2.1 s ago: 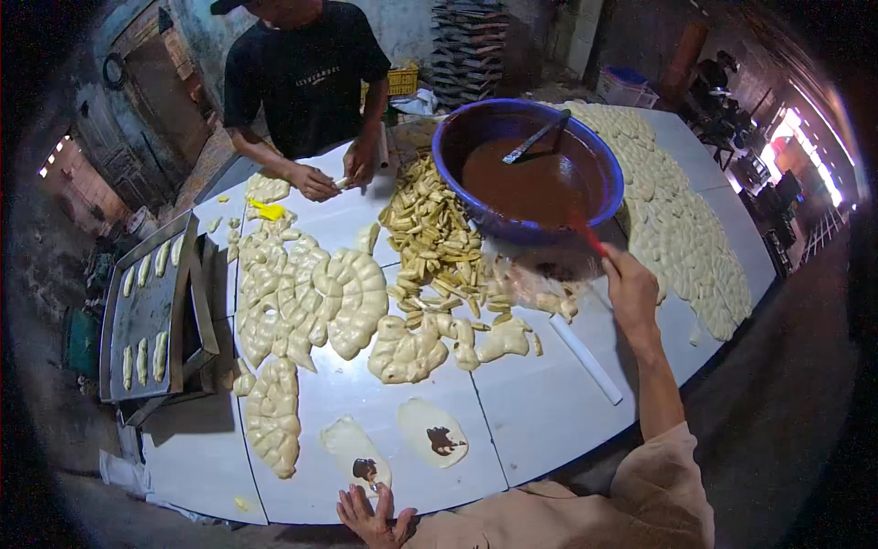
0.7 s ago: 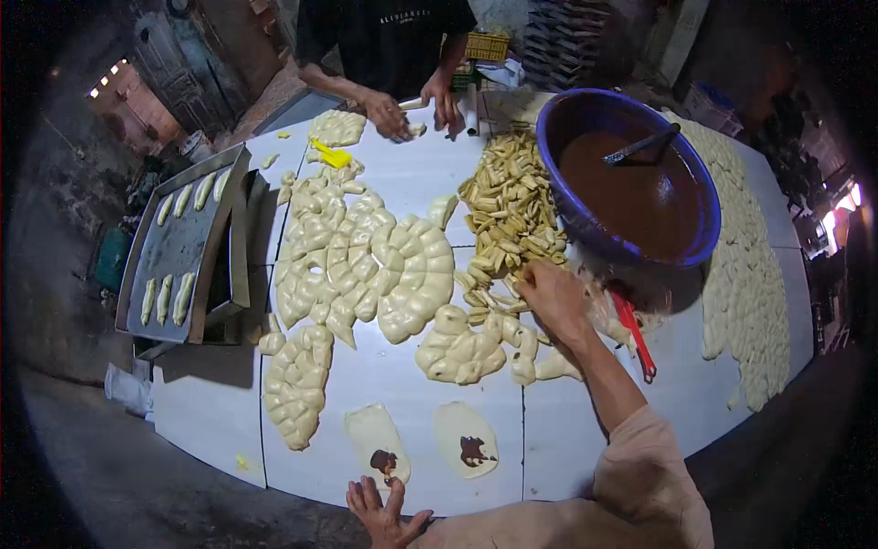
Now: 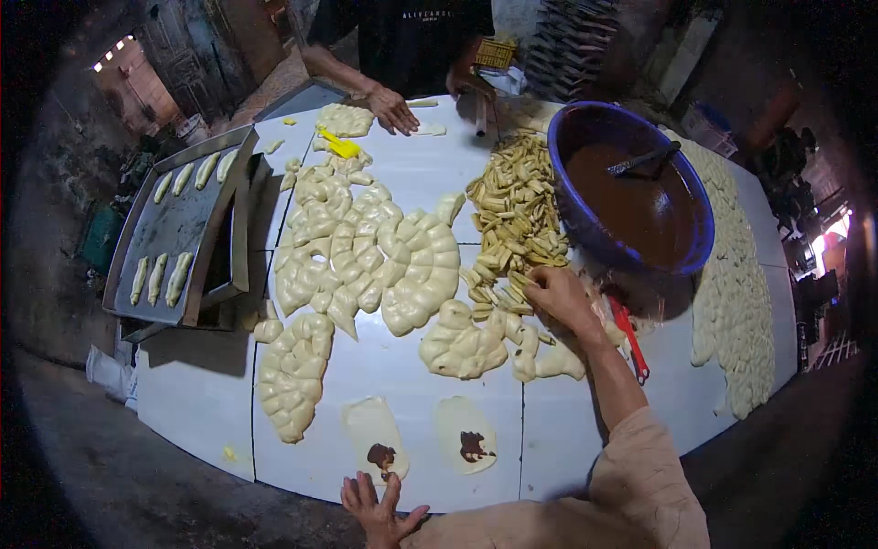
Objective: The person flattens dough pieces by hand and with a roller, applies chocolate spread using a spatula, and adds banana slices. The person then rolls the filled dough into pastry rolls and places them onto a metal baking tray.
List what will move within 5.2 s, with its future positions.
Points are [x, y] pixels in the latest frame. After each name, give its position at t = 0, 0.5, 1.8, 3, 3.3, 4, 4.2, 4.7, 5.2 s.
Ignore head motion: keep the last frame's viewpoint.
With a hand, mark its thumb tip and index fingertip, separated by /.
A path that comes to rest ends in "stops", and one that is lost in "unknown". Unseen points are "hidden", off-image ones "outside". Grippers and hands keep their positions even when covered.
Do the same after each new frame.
banana slice: [523, 279] [534, 277] [477, 446] hidden hidden hidden hidden hidden hidden
left hand: [425, 506]/[391, 476] [425, 507]/[394, 481] [469, 472]/[471, 463] [463, 457]/[458, 442] [465, 456]/[460, 443] [462, 453]/[451, 444] [447, 443]/[436, 434] [444, 448]/[444, 426] [474, 442]/[437, 393]
right hand: [527, 284]/[532, 276] [539, 283]/[541, 277] [498, 462]/[492, 446] [501, 432]/[498, 419] [492, 448]/[488, 432] [491, 438]/[490, 427] [493, 421]/[496, 416] [494, 415]/[491, 400] [472, 438]/[463, 387]

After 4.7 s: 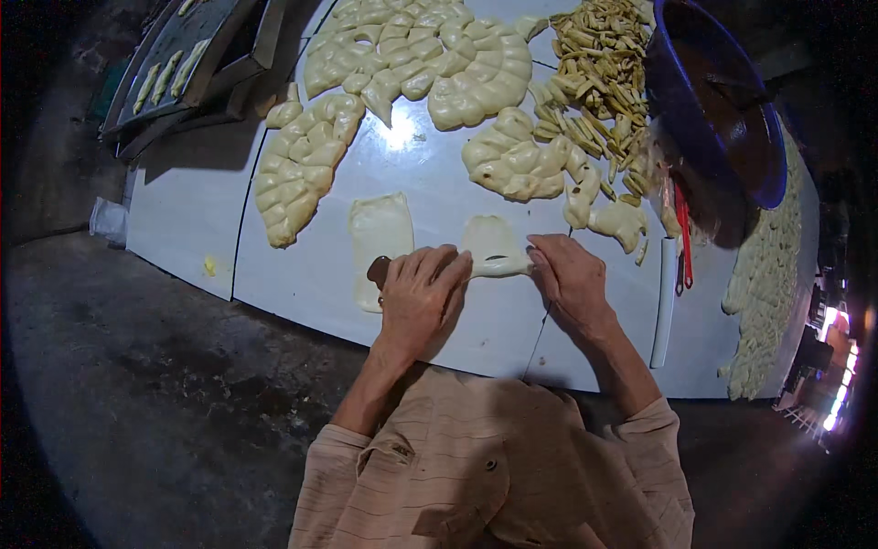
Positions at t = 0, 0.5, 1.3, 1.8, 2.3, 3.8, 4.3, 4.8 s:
dough sheet with chocolate: [495, 257] [491, 257] [491, 239] [491, 232] [491, 221] [517, 293] stops
left hand: [460, 282]/[468, 253] [496, 285]/[469, 212] [466, 266]/[470, 246] [466, 263]/[476, 242] [460, 231]/[467, 207] [385, 323]/[378, 308] [383, 316]/[379, 307] [375, 321]/[379, 306]
right hand: [529, 257]/[530, 238] [497, 277]/[502, 212] [522, 254]/[522, 231] [519, 257]/[514, 230] [516, 232]/[514, 204] [459, 320]/[453, 298] [430, 317]/[427, 305] [606, 219]/[612, 211]

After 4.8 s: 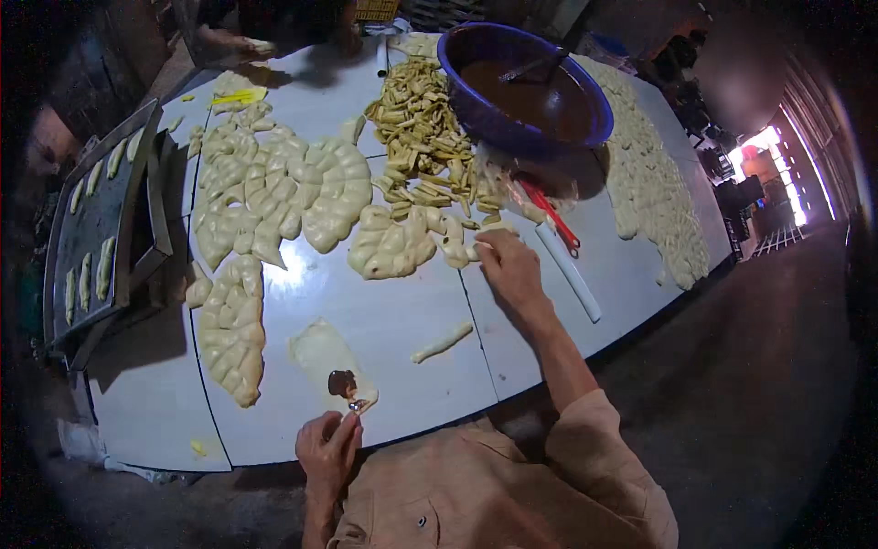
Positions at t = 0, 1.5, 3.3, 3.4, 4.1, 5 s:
banana slice: [497, 228] [356, 392] hidden hidden hidden hidden
left hand: [356, 428]/[351, 414] [361, 419]/[353, 411] [328, 392]/[323, 379] [331, 393]/[328, 379] [324, 377]/[317, 368] [331, 366]/[304, 334]
right hand: [479, 247]/[480, 238] [387, 405]/[378, 394] [362, 361]/[355, 349] [363, 365]/[356, 353] [349, 349]/[354, 345] [341, 371]/[317, 323]

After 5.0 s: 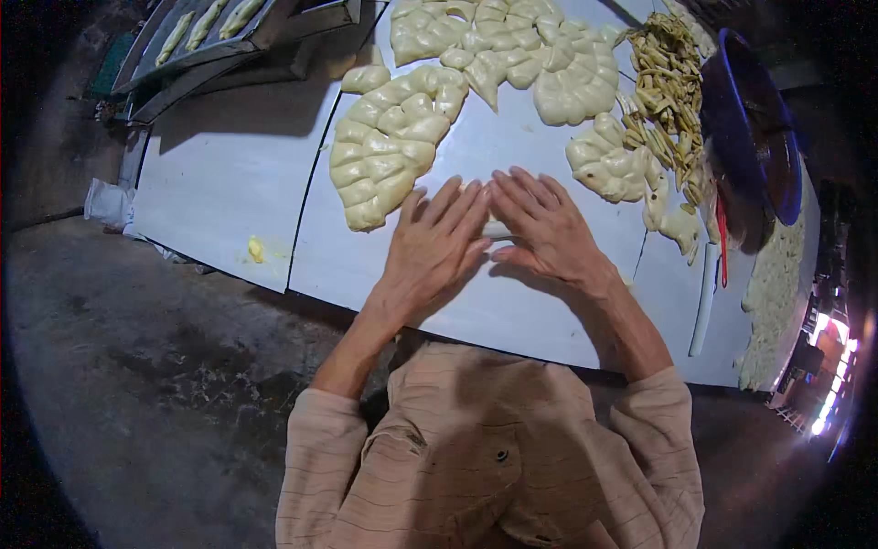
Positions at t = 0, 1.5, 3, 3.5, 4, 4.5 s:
dough sheet with chocolate: hidden hidden [619, 292] [611, 284] [324, 89] [152, 48]
dough sheet with chocolate: [492, 229] [484, 192] [600, 275] [601, 270] [346, 82] [154, 47]
left hand: [483, 239]/[477, 190] [457, 210]/[465, 186] [565, 299]/[580, 253] [561, 277]/[559, 259] [313, 129]/[307, 105] [148, 66]/[144, 66]
right hand: [494, 251]/[498, 186] [517, 203]/[507, 177] [613, 294]/[618, 261] [618, 284]/[616, 265] [423, 87]/[402, 56] [190, 17]/[177, 18]

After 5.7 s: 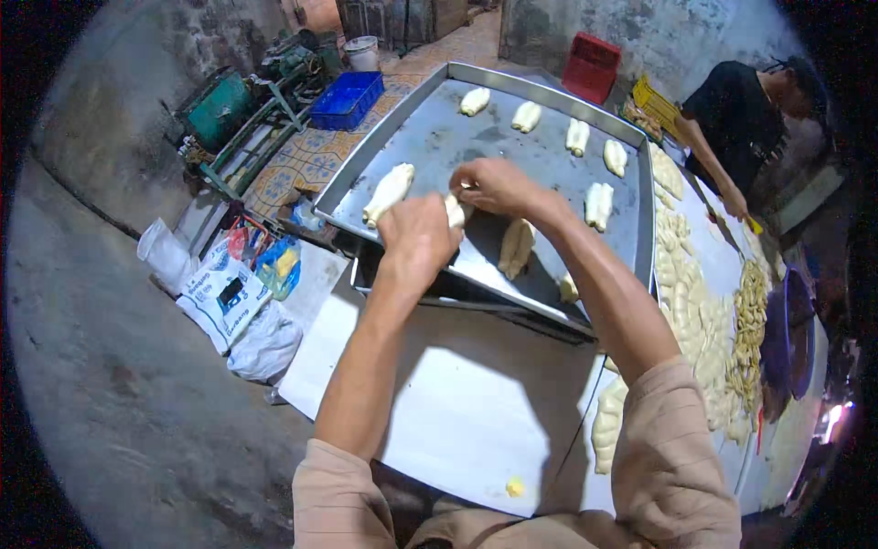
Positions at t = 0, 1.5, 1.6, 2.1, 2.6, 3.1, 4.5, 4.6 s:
small dough piece: [732, 426] [732, 426] [732, 426] [732, 426] [732, 426] [732, 426] [690, 467] [673, 471]
pair of pastry rolls: [454, 210] [477, 221] stops
left hand: [452, 228]/[433, 213] [502, 461]/[487, 437] [514, 464]/[502, 439] [554, 477]/[549, 456] [567, 460]/[564, 437] [634, 449]/[633, 429] [686, 470]/[684, 460] [670, 467]/[667, 459]
right hand: [454, 195]/[450, 185] [583, 507]/[612, 461] [589, 507]/[617, 463] [601, 519]/[628, 481] [698, 463]/[702, 456] [731, 438]/[734, 434] [694, 465]/[695, 453] [673, 470]/[676, 457]

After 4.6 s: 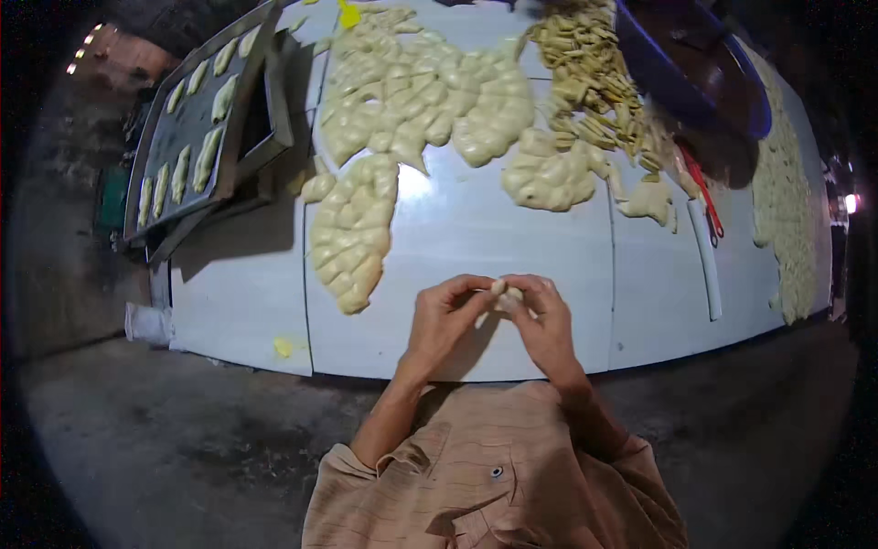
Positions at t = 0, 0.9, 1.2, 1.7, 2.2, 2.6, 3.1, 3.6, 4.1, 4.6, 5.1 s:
white rolling pin: [707, 259] [707, 259] [707, 259] [707, 259] [710, 251] [512, 287] [440, 255] [448, 280] [456, 341] [445, 250] [512, 219]
small dough piece: [503, 296] [451, 292] [440, 291] [455, 304] [447, 294] stops
left hand: [492, 292]/[493, 279] [463, 332]/[445, 277] [484, 356]/[466, 309] [476, 328]/[448, 272] [471, 357]/[458, 307] [443, 351]/[400, 305] [430, 230]/[415, 192] [453, 263]/[440, 207] [460, 359]/[440, 313] [436, 211]/[420, 173] [458, 295]/[441, 251]
right hand: [507, 295]/[509, 273] [452, 351]/[467, 295] [433, 342]/[434, 283] [469, 336]/[467, 284] [708, 280]/[724, 273] [559, 310]/[564, 283] [482, 218]/[490, 180] [476, 301]/[472, 253] [492, 353]/[478, 321] [480, 221]/[482, 181] [536, 245]/[543, 215]

